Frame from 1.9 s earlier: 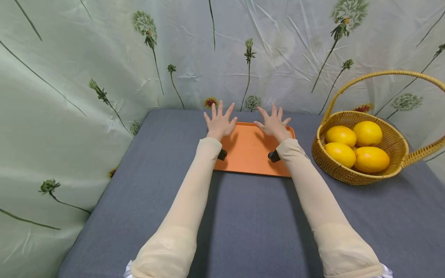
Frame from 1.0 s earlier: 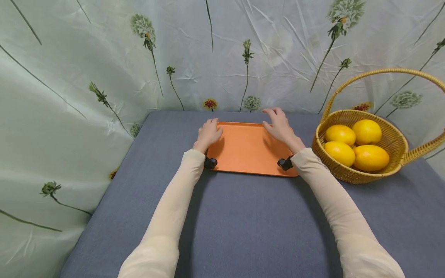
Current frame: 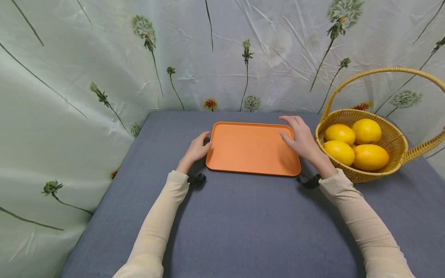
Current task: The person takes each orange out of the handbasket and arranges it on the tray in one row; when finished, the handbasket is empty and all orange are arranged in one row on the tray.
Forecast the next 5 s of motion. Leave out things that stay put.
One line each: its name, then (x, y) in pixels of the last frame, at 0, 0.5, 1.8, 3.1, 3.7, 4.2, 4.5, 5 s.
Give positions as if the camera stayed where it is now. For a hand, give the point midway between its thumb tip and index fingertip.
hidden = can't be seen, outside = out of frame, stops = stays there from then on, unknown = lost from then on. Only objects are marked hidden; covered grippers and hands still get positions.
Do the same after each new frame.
yellow-orange orange: (339, 152) (339, 152) (339, 152) (335, 149) (333, 145) (334, 141) (333, 137) (335, 132)
right hand: (279, 126) (300, 128) (331, 147) (328, 145) (330, 140) (334, 133) (334, 130) (337, 124)

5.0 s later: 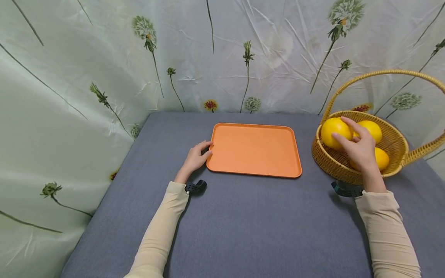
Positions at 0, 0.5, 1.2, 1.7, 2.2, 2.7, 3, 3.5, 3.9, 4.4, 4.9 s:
yellow-orange orange: (337, 134) (338, 129) (327, 127) (311, 127) (295, 124) (282, 122) (272, 123) (258, 125) (251, 126) (246, 125) (242, 127)
right hand: (338, 125) (342, 121) (332, 121) (313, 121) (297, 118) (284, 114) (274, 114) (258, 116) (251, 116) (244, 115) (240, 116)

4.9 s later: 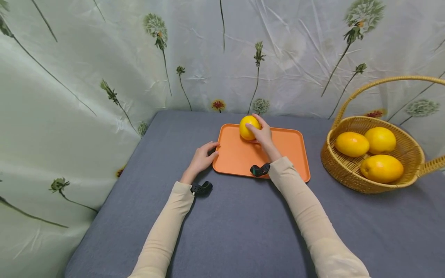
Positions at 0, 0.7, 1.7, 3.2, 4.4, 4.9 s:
yellow-orange orange: (250, 128) (243, 126) (230, 124) stops
right hand: (249, 118) (243, 118) (231, 118) (240, 123) (267, 124) (286, 124)

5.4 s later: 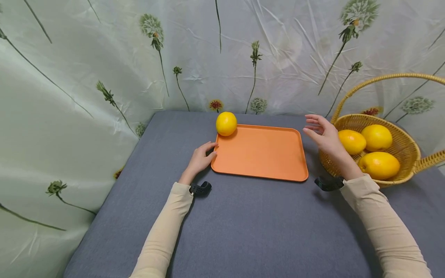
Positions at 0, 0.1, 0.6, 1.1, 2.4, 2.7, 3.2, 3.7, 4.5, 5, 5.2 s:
yellow-orange orange: (351, 142) (351, 142) (351, 142) (351, 142) (343, 145) (342, 145) (341, 145) (343, 143) (347, 135) stops
right hand: (304, 122) (308, 121) (331, 122) (346, 125) (338, 135) (335, 142) (336, 144) (339, 138) (348, 130) stops

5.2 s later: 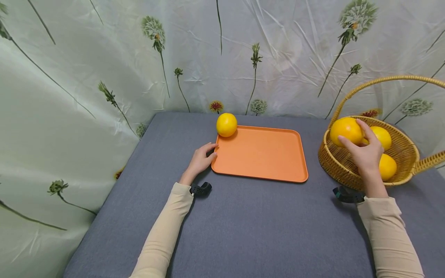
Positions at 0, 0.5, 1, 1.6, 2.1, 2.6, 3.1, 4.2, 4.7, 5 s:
yellow-orange orange: (346, 132) (340, 128) (326, 125) (306, 123) (293, 123) (279, 125) (269, 126) (261, 128) (253, 128) (250, 128)
right hand: (349, 128) (344, 125) (329, 122) (309, 120) (295, 118) (280, 120) (269, 120) (260, 122) (255, 123) (251, 123)

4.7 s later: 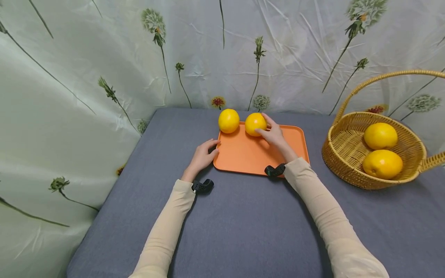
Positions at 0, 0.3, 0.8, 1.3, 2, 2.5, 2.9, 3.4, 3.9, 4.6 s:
right hand: (258, 120) (254, 120) (251, 120) (252, 120) (261, 122) (270, 125) (276, 125) (291, 126) (308, 130) (332, 136)

